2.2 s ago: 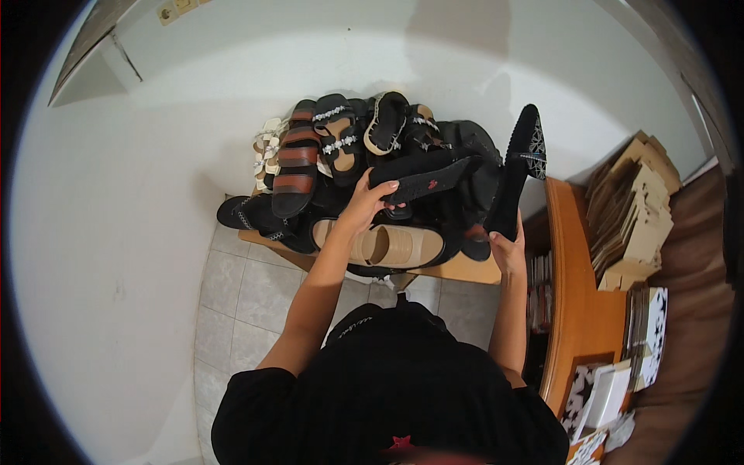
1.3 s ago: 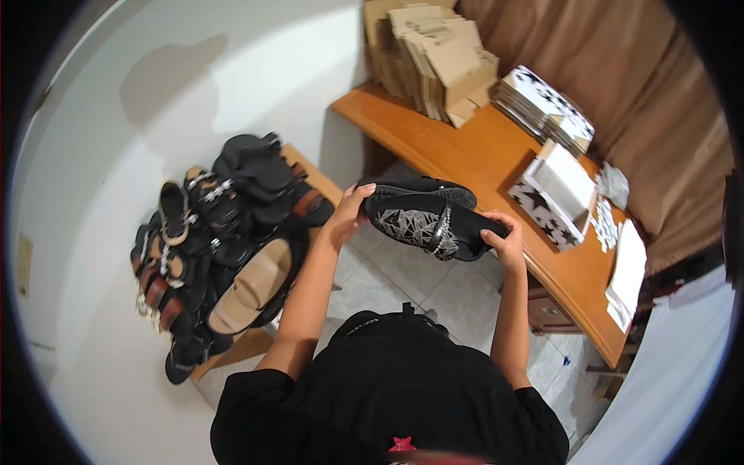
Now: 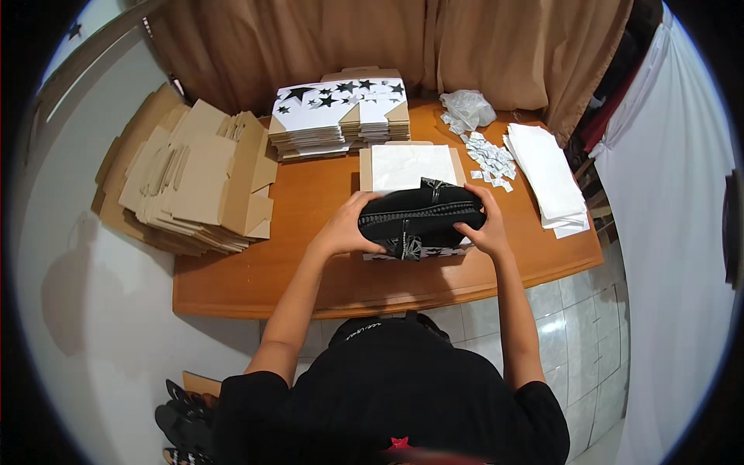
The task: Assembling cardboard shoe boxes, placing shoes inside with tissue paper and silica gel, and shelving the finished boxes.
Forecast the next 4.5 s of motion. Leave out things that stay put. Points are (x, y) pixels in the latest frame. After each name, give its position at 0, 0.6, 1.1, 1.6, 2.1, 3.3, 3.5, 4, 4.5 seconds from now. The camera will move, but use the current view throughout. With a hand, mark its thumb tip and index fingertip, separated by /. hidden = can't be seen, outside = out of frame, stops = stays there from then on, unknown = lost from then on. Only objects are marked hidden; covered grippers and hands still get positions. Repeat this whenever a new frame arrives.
black flat shoe with patterned toe: (418, 236) (406, 216) (400, 211) (404, 217) (401, 228) (416, 230) stops
black flat shoe with patterned toe: (421, 202) (411, 189) (406, 185) (402, 187) (396, 203) (422, 195) stops
white tissue paper sheet: (410, 166) (410, 166) (410, 166) (410, 166) (410, 166) (410, 176) (411, 175) (412, 213) (412, 216)
left hand: (380, 249)/(378, 197) (386, 227)/(382, 206) (389, 225)/(384, 206) (367, 231)/(345, 204) (358, 236)/(356, 212) (386, 188)/(373, 176) (386, 192)/(377, 185) (365, 198)/(367, 196) (372, 211)/(360, 196)
right hand: (458, 224)/(467, 186) (436, 229)/(428, 178) (411, 234)/(400, 184) (414, 226)/(406, 199) (411, 237)/(403, 212) (440, 188)/(454, 181) (447, 191)/(452, 188) (463, 200)/(461, 197) (455, 218)/(466, 195)

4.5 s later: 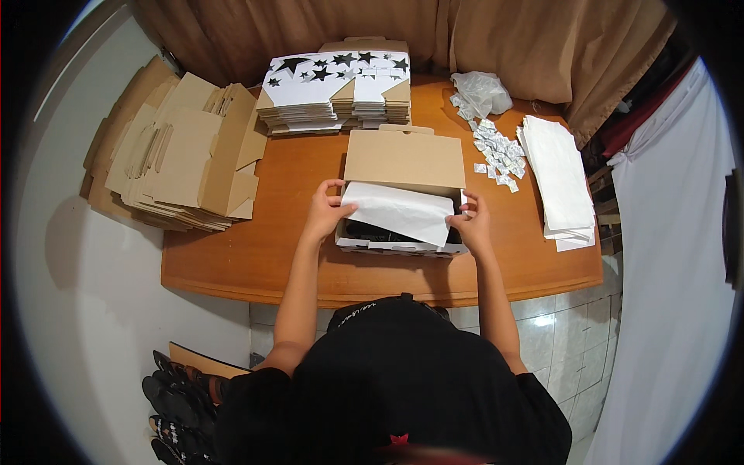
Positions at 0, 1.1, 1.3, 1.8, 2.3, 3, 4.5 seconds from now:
white tissue paper sheet: (399, 212) (406, 181) (408, 159) (405, 158) (397, 161) (411, 158) (404, 219)
small white silica gel packet: (480, 169) (480, 169) (480, 169) (475, 170) (471, 180) (402, 216) hidden
left hand: (355, 204)/(344, 185) (351, 175)/(351, 162) (387, 166)/(367, 142) (443, 201)/(445, 178) (425, 189)/(417, 165) (373, 156)/(367, 141) (352, 230)/(360, 216)
right hand: (447, 219)/(463, 194) (479, 184)/(479, 172) (491, 181)/(492, 172) (474, 177)/(480, 166) (473, 183)/(475, 179) (415, 200)/(420, 188) (452, 237)/(458, 218)

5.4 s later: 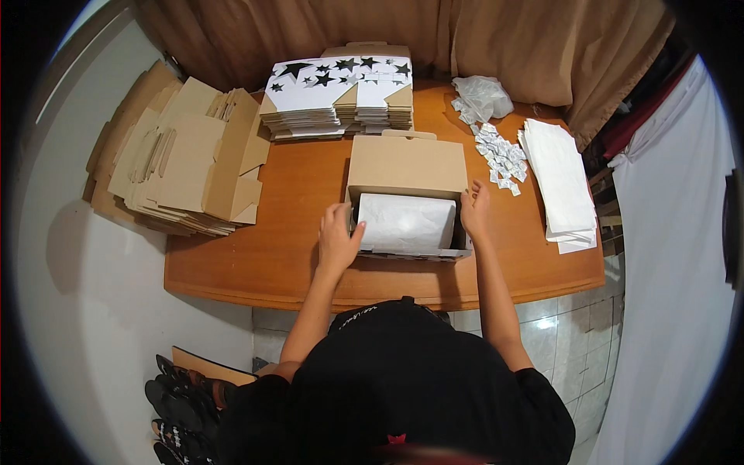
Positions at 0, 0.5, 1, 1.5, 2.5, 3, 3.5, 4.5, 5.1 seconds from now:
white shoe box with black stars: (408, 217) (406, 218) (407, 218) (405, 225) (406, 221) (407, 221) (407, 222) (406, 220) (378, 222)
left hand: (361, 220)/(350, 208) (349, 248)/(348, 241) (356, 242)/(352, 238) (388, 262)/(394, 250) (385, 277)/(396, 263) (378, 263)/(381, 249) (377, 254)/(379, 243) (399, 255)/(397, 252) (346, 235)/(338, 223)
right hand: (463, 193)/(476, 180) (463, 202)/(467, 185) (461, 201)/(474, 180) (462, 205)/(474, 189) (434, 253)/(443, 233) (434, 254)/(440, 237) (414, 263)/(415, 259) (410, 252)/(411, 249) (433, 238)/(435, 221)

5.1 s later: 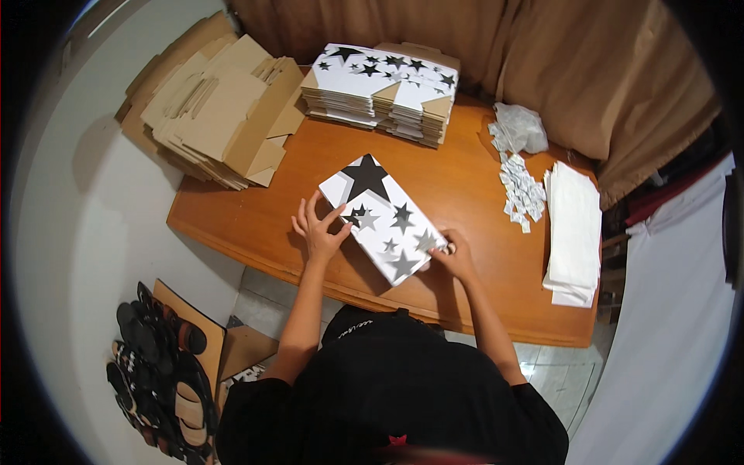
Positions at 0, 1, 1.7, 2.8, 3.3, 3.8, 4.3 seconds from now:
white shoe box with black stars: (382, 220) (221, 193) hidden hidden hidden hidden hidden
left hand: (348, 223)/(344, 209) (229, 270)/(203, 227) unknown
right hand: (431, 251)/(439, 235) (261, 271)/(280, 209) unknown

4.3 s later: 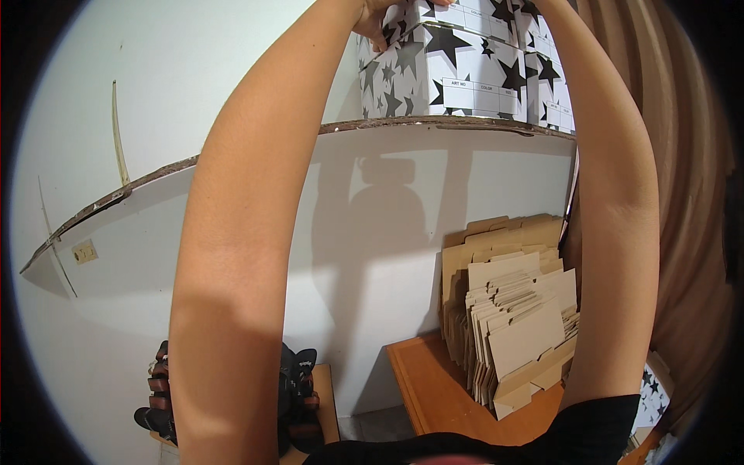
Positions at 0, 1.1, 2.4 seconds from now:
left hand: (452, 3)/outside outside outside/(599, 458)

